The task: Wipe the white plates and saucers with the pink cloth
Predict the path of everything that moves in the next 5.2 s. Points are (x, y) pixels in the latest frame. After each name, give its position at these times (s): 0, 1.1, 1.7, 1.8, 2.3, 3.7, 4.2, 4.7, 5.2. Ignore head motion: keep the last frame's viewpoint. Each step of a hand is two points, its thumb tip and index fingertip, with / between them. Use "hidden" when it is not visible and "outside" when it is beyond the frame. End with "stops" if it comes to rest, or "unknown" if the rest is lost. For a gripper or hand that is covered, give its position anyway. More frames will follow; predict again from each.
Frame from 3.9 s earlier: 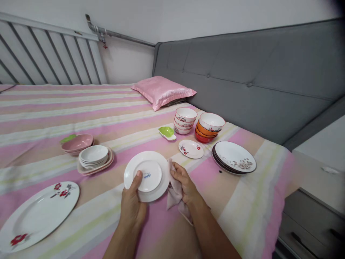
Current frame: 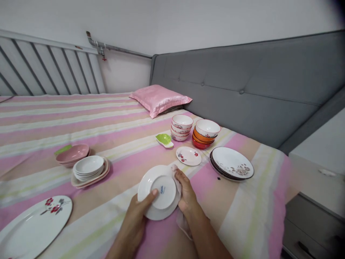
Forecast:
small white plate: (160, 192) (153, 225) (163, 186) (159, 187) (150, 193) hidden (152, 199) (153, 214) (159, 188)
pink cloth: (182, 218) (181, 219) (183, 221) (181, 221) (170, 204) (172, 205) (190, 203) (190, 202) (175, 205)
left hand: (157, 188)/(158, 184) (159, 217)/(160, 205) (162, 192)/(160, 185) (162, 189)/(156, 182) (152, 187)/(146, 181) unknown
right hand: (174, 171)/(173, 168) (157, 194)/(156, 191) (175, 171)/(172, 169) (174, 171)/(171, 168) (168, 176)/(164, 179) (175, 172)/(170, 180) (168, 179)/(170, 191) (161, 185)/(165, 197) (176, 172)/(170, 178)

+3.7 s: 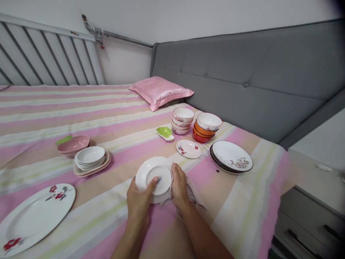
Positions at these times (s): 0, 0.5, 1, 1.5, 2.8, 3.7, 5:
small white plate: hidden (152, 188) (152, 202) (158, 178) (152, 179) stops
pink cloth: (170, 194) (188, 193) (188, 191) (173, 194) (171, 193) (170, 192) (174, 190)
right hand: (174, 164)/(169, 171) (168, 169)/(169, 181) (160, 175)/(164, 187) (175, 163)/(169, 169) (169, 166)/(173, 165) (172, 165)/(166, 159) (172, 165)/(171, 163)

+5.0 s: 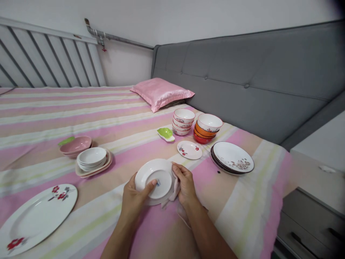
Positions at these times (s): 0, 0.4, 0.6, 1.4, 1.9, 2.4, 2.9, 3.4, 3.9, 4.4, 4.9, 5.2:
small white plate: (155, 181) (158, 188) (158, 191) (160, 194) (157, 189) (154, 186) (144, 182) (143, 175) (153, 194) (152, 190) (142, 179) (140, 178)
pink cloth: (175, 191) (179, 198) (180, 204) (180, 204) (180, 209) (178, 202) (167, 190) (164, 191) (174, 203) (174, 205) (165, 196) (164, 194)
left hand: (156, 179)/(150, 170) (159, 185)/(155, 174) (160, 186)/(156, 176) (162, 188)/(158, 180) (160, 183)/(153, 175) (155, 180)/(147, 173) (144, 175)/(134, 169) (139, 173)/(133, 168) (155, 182)/(152, 178) (150, 179)/(147, 173) (132, 172)/(128, 169) (130, 174)/(126, 171)
right hand: (173, 166)/(172, 164) (171, 167)/(170, 165) (169, 169)/(168, 167) (167, 171)/(166, 171) (168, 168)/(167, 173) (167, 168)/(164, 172) (163, 170)/(158, 174) (162, 172)/(157, 167) (165, 171)/(158, 172) (165, 171)/(159, 174) (160, 174)/(153, 171) (156, 178)/(150, 179)

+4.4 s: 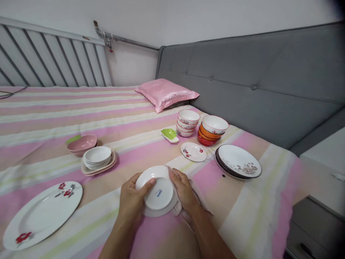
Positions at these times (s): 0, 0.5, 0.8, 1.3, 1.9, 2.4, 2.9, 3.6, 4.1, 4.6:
small white plate: (157, 191) (146, 179) (145, 178) (165, 186) (155, 176) (152, 176) (151, 175) (151, 174) (148, 175) (148, 175)
pink cloth: (178, 207) (170, 197) (169, 196) (183, 205) (176, 200) (175, 191) (176, 185) (175, 186) (170, 190) (169, 189)
left hand: (155, 179)/(151, 174) (137, 172)/(133, 168) (135, 173)/(131, 170) (169, 191)/(167, 179) (157, 177)/(152, 168) (155, 176)/(150, 169) (151, 175)/(147, 167) stops
right hand: (170, 172)/(164, 175) (164, 175)/(158, 172) (161, 179)/(154, 180) (183, 164)/(174, 163) (174, 169)/(166, 165) (174, 171)/(174, 164) (184, 168)/(180, 163) (182, 168)/(181, 168) (175, 173)/(169, 167) (169, 176)/(169, 164)

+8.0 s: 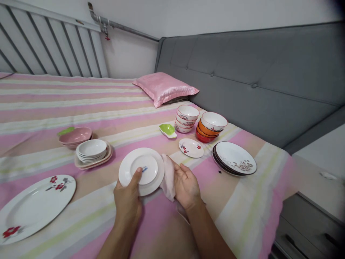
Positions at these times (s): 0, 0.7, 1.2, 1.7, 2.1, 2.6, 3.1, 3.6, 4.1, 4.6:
small white plate: (142, 171) (144, 172) (149, 171) (154, 176) (154, 188) (151, 221) (158, 187) (159, 175) (160, 180) (157, 193)
pink cloth: (169, 179) (165, 180) (168, 182) (174, 181) (174, 190) (187, 188) (181, 208) (193, 201) stops
left hand: (142, 168)/(133, 162) (145, 169)/(137, 164) (149, 170)/(143, 163) (155, 174)/(151, 164) (155, 182)/(155, 170) (157, 211)/(162, 199) (143, 171)/(152, 171) (158, 173)/(150, 168) (164, 178)/(157, 171) (161, 191)/(161, 176)
right hand: (180, 164)/(167, 157) (162, 173)/(166, 158) (167, 170)/(169, 163) (175, 168)/(172, 161) (171, 169)/(166, 171) (159, 185)/(160, 197) (175, 165)/(172, 170) (182, 167)/(175, 171) (183, 166)/(176, 166) (174, 169)/(172, 180)

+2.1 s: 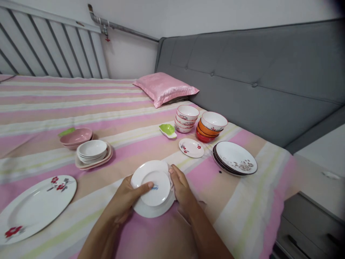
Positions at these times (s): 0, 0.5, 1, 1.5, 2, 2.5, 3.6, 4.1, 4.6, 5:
small white plate: (154, 189) (151, 221) (158, 187) (158, 175) (159, 180) (156, 193) (161, 184) (164, 176) (162, 181) (159, 187)
pink cloth: (174, 190) (187, 188) (181, 208) (192, 201) (193, 200) (192, 199) (181, 196) (195, 205) (194, 203) (194, 201)
left hand: (154, 183)/(155, 170) (156, 211)/(161, 199) (142, 171)/(152, 171) (158, 173)/(150, 168) (163, 178)/(157, 171) (160, 191)/(161, 176) (148, 174)/(156, 170) (170, 178)/(165, 173) (167, 185)/(166, 179) (165, 190)/(164, 183)
right hand: (170, 169)/(166, 171) (159, 185)/(159, 197) (174, 165)/(171, 170) (182, 167)/(175, 171) (182, 166)/(175, 166) (173, 169)/(171, 180) (181, 163)/(174, 164) (188, 168)/(182, 164) (187, 168)/(178, 165) (181, 167)/(174, 173)

